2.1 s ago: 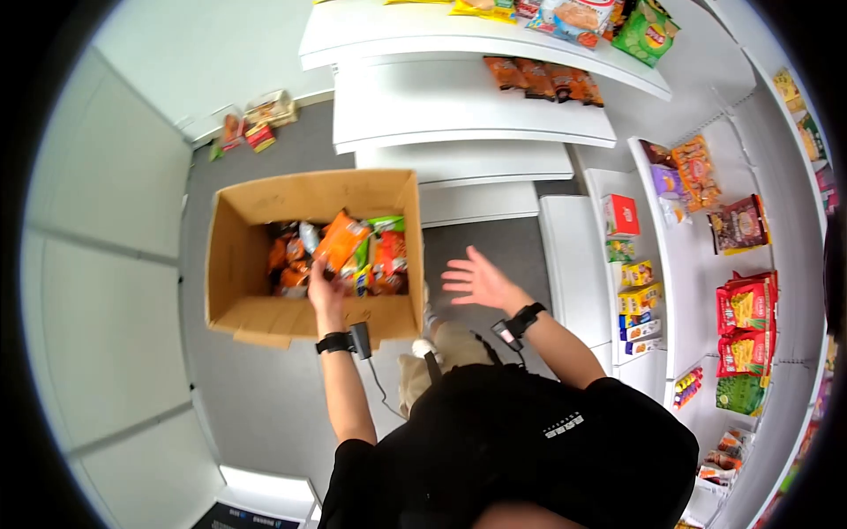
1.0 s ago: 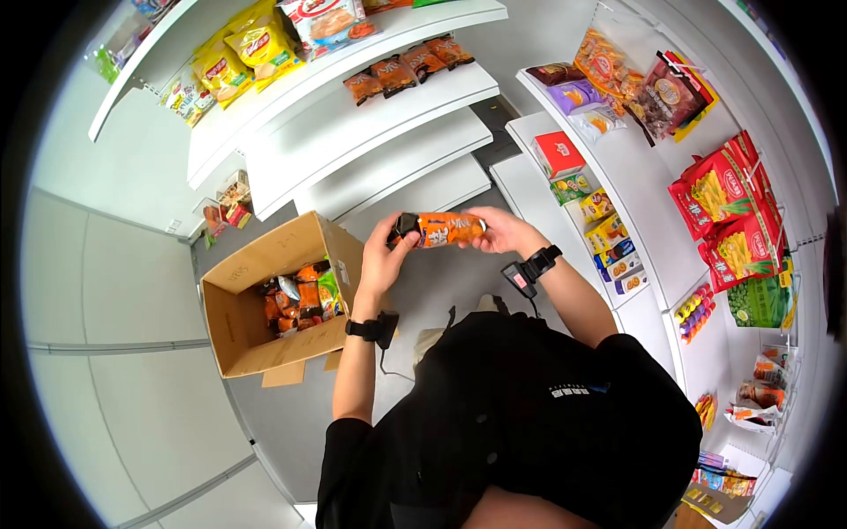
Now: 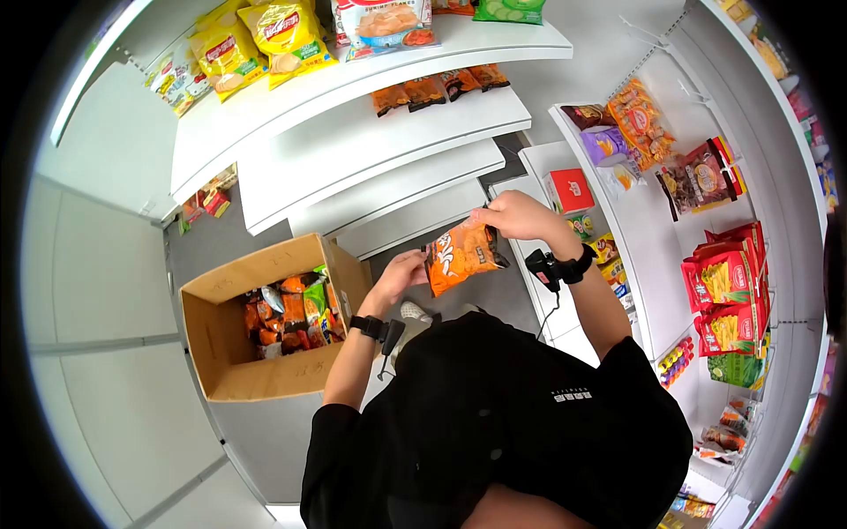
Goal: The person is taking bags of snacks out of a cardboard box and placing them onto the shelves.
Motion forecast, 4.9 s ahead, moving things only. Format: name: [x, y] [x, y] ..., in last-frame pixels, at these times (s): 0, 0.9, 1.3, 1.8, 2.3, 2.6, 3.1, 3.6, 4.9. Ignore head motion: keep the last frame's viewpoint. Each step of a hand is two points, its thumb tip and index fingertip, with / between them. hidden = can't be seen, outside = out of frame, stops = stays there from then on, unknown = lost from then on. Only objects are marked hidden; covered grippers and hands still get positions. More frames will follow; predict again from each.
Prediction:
orange snack bag: [462, 255] [379, 142] [360, 133] hidden hidden hidden [354, 108] stops
left hand: [423, 252]/[432, 259] [380, 164]/[385, 163] [352, 135]/[356, 138] [320, 121]/[325, 127] [323, 130]/[327, 136] [335, 140]/[335, 148] [357, 227]/[347, 222] [342, 359]/[339, 351] [258, 354]/[264, 352]
right hand: [477, 210]/[504, 226] [425, 136]/[420, 156] [454, 123]/[443, 141] [456, 130]/[447, 142] [452, 131]/[442, 143] [459, 149]/[447, 161] [493, 218]/[481, 230] [448, 292]/[441, 302] [316, 285]/[324, 288]

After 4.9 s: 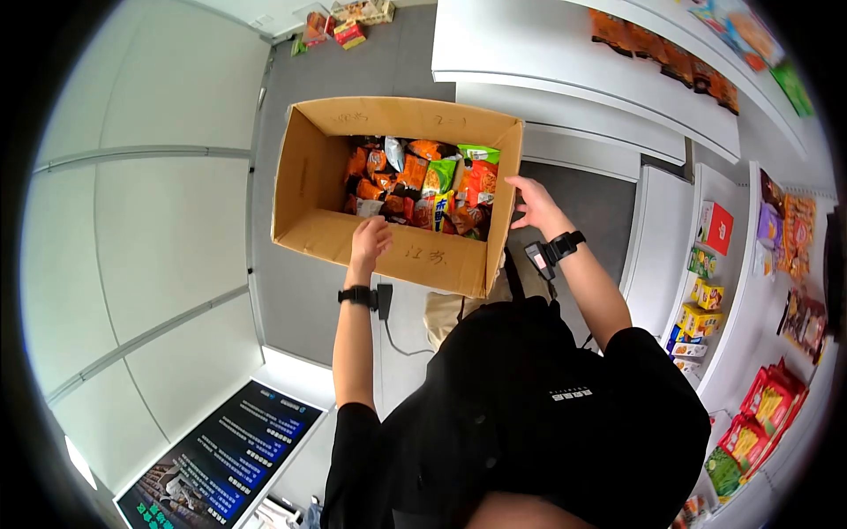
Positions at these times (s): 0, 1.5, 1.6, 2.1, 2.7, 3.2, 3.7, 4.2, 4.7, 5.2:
orange snack bag: hidden [371, 187] [374, 177] [400, 173] [523, 269] [661, 299] [677, 223] [566, 33] [566, 36] [581, 39]
left hand: [379, 218]/[384, 217] [383, 187]/[385, 189] [379, 180]/[380, 180] [403, 193]/[409, 194] [496, 296]/[493, 290] [655, 328]/[675, 307] [674, 230]/[663, 219] [561, 46]/[561, 44] [562, 21]/[562, 20] [580, 23]/[579, 29]
right hand: [509, 179]/[505, 183] [506, 163]/[507, 171] [503, 162]/[504, 170] [505, 177]/[507, 184] [579, 273]/[557, 263] [671, 283]/[658, 291] [707, 259]/[678, 261] [720, 223]/[703, 221] [715, 197]/[698, 194] [711, 197]/[696, 195]

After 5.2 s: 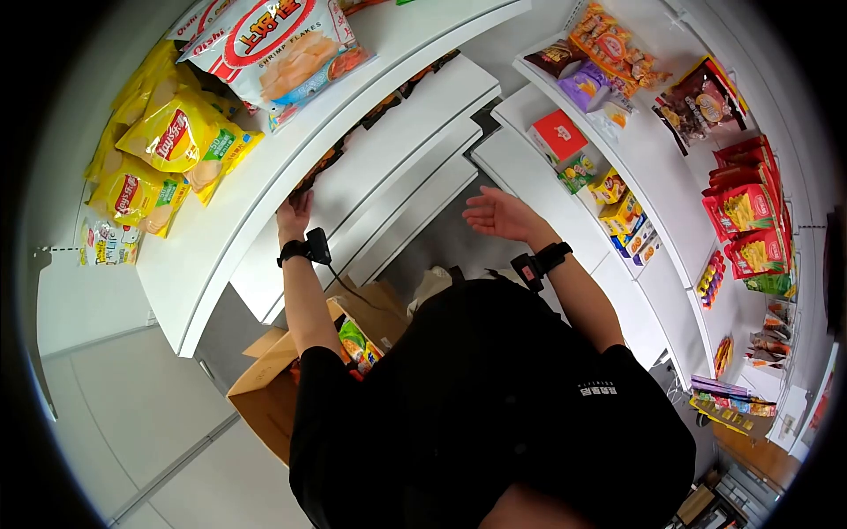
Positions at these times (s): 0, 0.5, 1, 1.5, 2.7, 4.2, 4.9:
orange snack bag: [300, 189] [280, 181] stops
orange snack bag: [335, 353] [335, 353] [335, 353] [335, 353] [333, 358] [339, 418] [436, 391]
left hand: [284, 186]/[291, 185] [315, 223]/[327, 229] [404, 383]/[413, 382] [396, 456]/[403, 447] [325, 383]/[330, 381] [321, 449]/[320, 446] [398, 438]/[401, 426]
right hand: [485, 188]/[473, 205] [503, 211]/[488, 227] [517, 299]/[508, 311] [455, 385]/[453, 392] [329, 335]/[336, 342] [364, 427]/[362, 396] [467, 403]/[468, 394]

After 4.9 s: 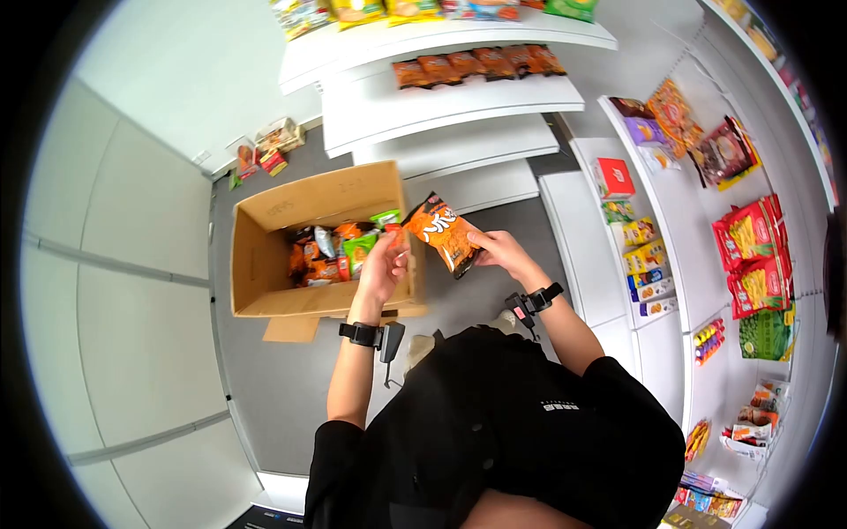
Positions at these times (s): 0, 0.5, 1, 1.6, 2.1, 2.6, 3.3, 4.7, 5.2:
orange snack bag: [443, 234] [546, 233] [534, 202] [421, 76] [419, 81] [418, 86] [423, 68] stops
left hand: [391, 233]/[399, 233] [555, 251]/[552, 268] [537, 211]/[538, 219] [425, 76]/[427, 77] [415, 67]/[422, 67] [416, 67]/[425, 76] [402, 185]/[409, 192] [310, 262]/[317, 263] [355, 232]/[361, 235]
right hand: [472, 234]/[471, 248] [571, 233]/[564, 249] [573, 210]/[566, 227] [559, 150]/[552, 161] [564, 144]/[557, 152] [554, 140]/[547, 149] [536, 171]/[530, 181] [409, 216]/[416, 228] [379, 184]/[380, 195]

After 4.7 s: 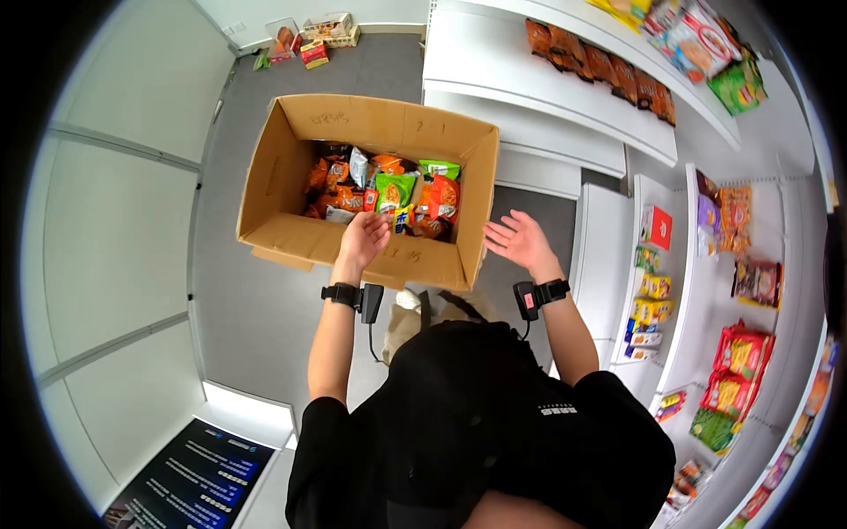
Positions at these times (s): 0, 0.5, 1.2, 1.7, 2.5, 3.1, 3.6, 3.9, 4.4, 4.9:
orange snack bag: [388, 165] [388, 165] [395, 174] [426, 165] [561, 206] [660, 220] [644, 174] [643, 104] hidden hidden
left hand: [368, 212]/[376, 215] [406, 175]/[410, 179] [399, 176]/[402, 183] [396, 175]/[407, 174] [525, 177]/[534, 173] [659, 237]/[648, 251] [631, 177]/[632, 183] [638, 113]/[637, 112] [601, 64]/[603, 66] [604, 64]/[601, 69]
right hand: [513, 212]/[503, 219] [483, 153]/[475, 164] [483, 150]/[474, 163] [495, 174]/[488, 175] [576, 239]/[570, 213] [666, 228]/[651, 230] [667, 187]/[644, 189] [681, 202]/[663, 202] [684, 213]/[674, 211] [684, 210]/[672, 209]

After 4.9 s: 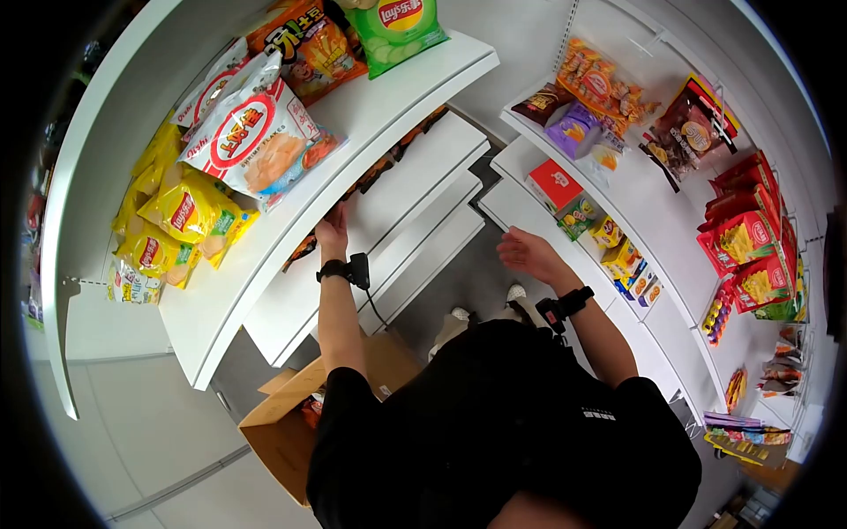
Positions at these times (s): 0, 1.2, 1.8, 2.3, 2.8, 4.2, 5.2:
orange snack bag: hidden hidden hidden hidden hidden [341, 394] [392, 469]
left hand: [316, 205]/[325, 201] [369, 439]/[381, 435] [354, 501]/[361, 497] [324, 458]/[333, 455] [336, 404]/[349, 403] [336, 401]/[339, 398] [383, 484]/[401, 485]
right hand: [516, 229]/[506, 240] [507, 349]/[500, 358] [407, 426]/[417, 411] [369, 419]/[379, 401] [330, 383]/[339, 363] [331, 385]/[340, 372] [396, 471]/[390, 463]

